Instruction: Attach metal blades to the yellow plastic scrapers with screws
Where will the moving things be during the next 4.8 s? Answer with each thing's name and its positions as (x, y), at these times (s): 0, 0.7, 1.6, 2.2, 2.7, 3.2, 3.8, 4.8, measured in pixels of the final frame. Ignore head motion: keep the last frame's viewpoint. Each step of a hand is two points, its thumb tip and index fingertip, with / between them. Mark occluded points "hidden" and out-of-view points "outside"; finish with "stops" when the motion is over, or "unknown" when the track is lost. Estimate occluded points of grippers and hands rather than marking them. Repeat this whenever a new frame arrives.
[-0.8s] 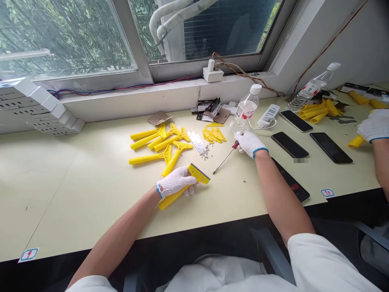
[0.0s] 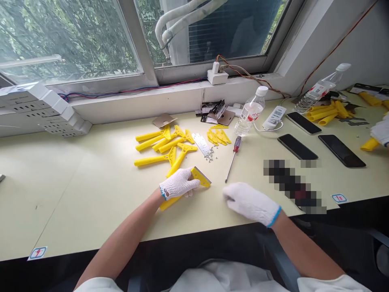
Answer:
red-handled screwdriver: (234, 155) (234, 155) (233, 156) (238, 146) (239, 148) (241, 144) stops
metal scraper blade: (203, 174) (197, 167) (194, 163) (186, 157) (187, 158) (196, 163) hidden hidden
yellow plastic clamp plate: (201, 178) (194, 172) (192, 167) (187, 162) (187, 162) (195, 167) hidden hidden
left hand: (198, 183)/(194, 185) (193, 177)/(187, 183) (194, 175)/(185, 188) (194, 167)/(188, 177) (194, 168)/(190, 178) (197, 172)/(194, 168) (207, 164)/(206, 156) (201, 171)/(203, 163)
right hand: (231, 199)/(228, 201) (197, 163)/(193, 164) (230, 144)/(240, 142) (247, 133)/(249, 135) (239, 138)/(242, 139) (245, 133)/(248, 137) (247, 131)/(250, 135) (251, 128)/(248, 135)

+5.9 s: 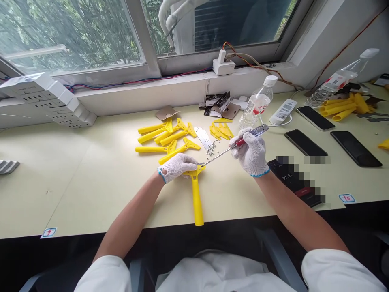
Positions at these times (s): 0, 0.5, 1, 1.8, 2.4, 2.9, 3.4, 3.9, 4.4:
red-handled screwdriver: (235, 145) (235, 146) (234, 146) (216, 141) stops
yellow plastic scraper: (196, 190) (203, 189) stops
left hand: (199, 169)/(200, 169) (201, 165)/(200, 161) (201, 166)/(201, 162) (201, 166)/(200, 160) stops
right hand: (245, 132)/(243, 137) (242, 134)/(241, 137) (239, 136)/(238, 139) (215, 131)/(221, 126) (206, 125)/(224, 126) (221, 130)/(223, 134) (214, 129)/(213, 134) (216, 129)/(213, 134) (219, 128)/(211, 131)

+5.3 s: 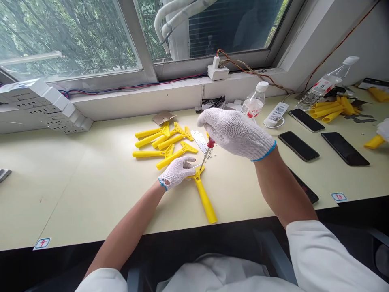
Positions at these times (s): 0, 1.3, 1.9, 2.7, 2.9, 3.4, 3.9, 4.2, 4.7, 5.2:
red-handled screwdriver: (210, 145) (211, 148) (211, 151) (210, 150) (209, 150) (210, 150) (209, 150) (210, 150) (228, 135) (237, 167)
yellow plastic scraper: (202, 191) (202, 191) (203, 191) (202, 191) (202, 191) (202, 191) (202, 191) (202, 190) (202, 191) (195, 187)
left hand: (200, 173)/(197, 162) (199, 173)/(197, 161) (199, 172)/(197, 162) (199, 173)/(197, 162) (199, 172)/(197, 162) (198, 172)/(197, 161) (199, 172)/(197, 162) (199, 172)/(197, 162) (199, 172)/(197, 162) (192, 167)/(193, 159)
right hand: (207, 128)/(202, 129) (209, 131)/(202, 129) (212, 139)/(202, 137) (213, 136)/(202, 137) (209, 133)/(203, 130) (209, 134)/(201, 129) (210, 134)/(201, 132) (207, 135)/(203, 130) (233, 111)/(226, 102) (234, 147)/(234, 146)

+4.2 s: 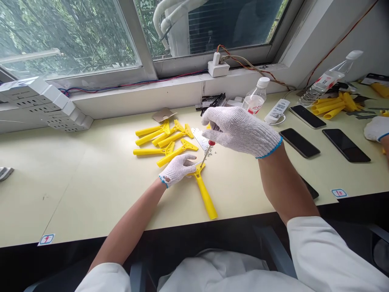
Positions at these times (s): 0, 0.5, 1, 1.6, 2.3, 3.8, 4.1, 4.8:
red-handled screwdriver: (211, 144) (229, 130) (238, 163) (233, 164) stops
yellow plastic scraper: (203, 187) (203, 188) (196, 184) (191, 183) (193, 187) (186, 176) stops
metal scraper blade: hidden hidden (195, 158) (189, 156) (191, 159) (204, 133) hidden hidden
left hand: (199, 169)/(197, 159) (200, 169)/(197, 159) (192, 164)/(194, 156) (186, 163)/(191, 154) (191, 167)/(196, 156) (200, 164)/(199, 170) (200, 166)/(198, 169) (201, 168)/(201, 174)
right hand: (208, 132)/(204, 127) (234, 107)/(227, 98) (235, 144)/(234, 143) (198, 167)/(203, 168) (198, 159)/(204, 164) (210, 133)/(211, 137) (201, 144)/(206, 150) (200, 157)/(206, 162)

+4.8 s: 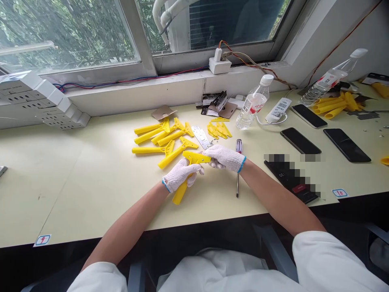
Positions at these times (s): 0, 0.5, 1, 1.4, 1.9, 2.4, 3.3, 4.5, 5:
yellow plastic scraper: (186, 178) (188, 178) (187, 178) (186, 178) (183, 170) (184, 172) (167, 161) (170, 161) (172, 159)
yellow plastic clamp plate: (198, 158) (224, 129) (227, 131) (227, 131) (227, 131) (227, 131) hidden hidden hidden
left hand: (202, 168)/(202, 174) (203, 166)/(203, 168) (203, 166)/(200, 171) (202, 166)/(200, 170) (193, 157)/(193, 161) (194, 162)/(195, 162) (176, 157)/(184, 149) (183, 158)/(191, 150) (170, 145)/(169, 145)
right hand: (200, 156)/(207, 161) (224, 130)/(226, 134) (203, 160)/(206, 161) (206, 154)/(206, 155) (206, 191)/(203, 191) (208, 164)/(205, 170) (205, 158)/(199, 155) (193, 175)/(193, 174) (194, 176)/(194, 174)

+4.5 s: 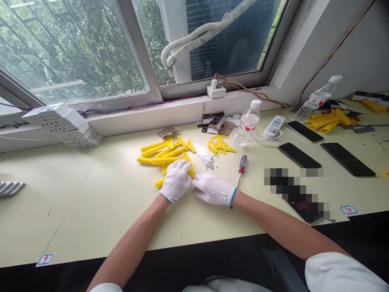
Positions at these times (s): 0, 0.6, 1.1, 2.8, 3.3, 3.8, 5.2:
yellow plastic scraper: (176, 152) (176, 152) (178, 149) (197, 174) (199, 183) (198, 181) (194, 200)
metal scraper blade: hidden hidden hidden hidden hidden (198, 140) (211, 181)
left hand: (186, 173)/(193, 165) (174, 161)/(173, 161) (178, 160)/(174, 161) (199, 171)/(201, 168) (207, 177)/(205, 175) (202, 173)/(204, 174) (211, 188)/(209, 193)

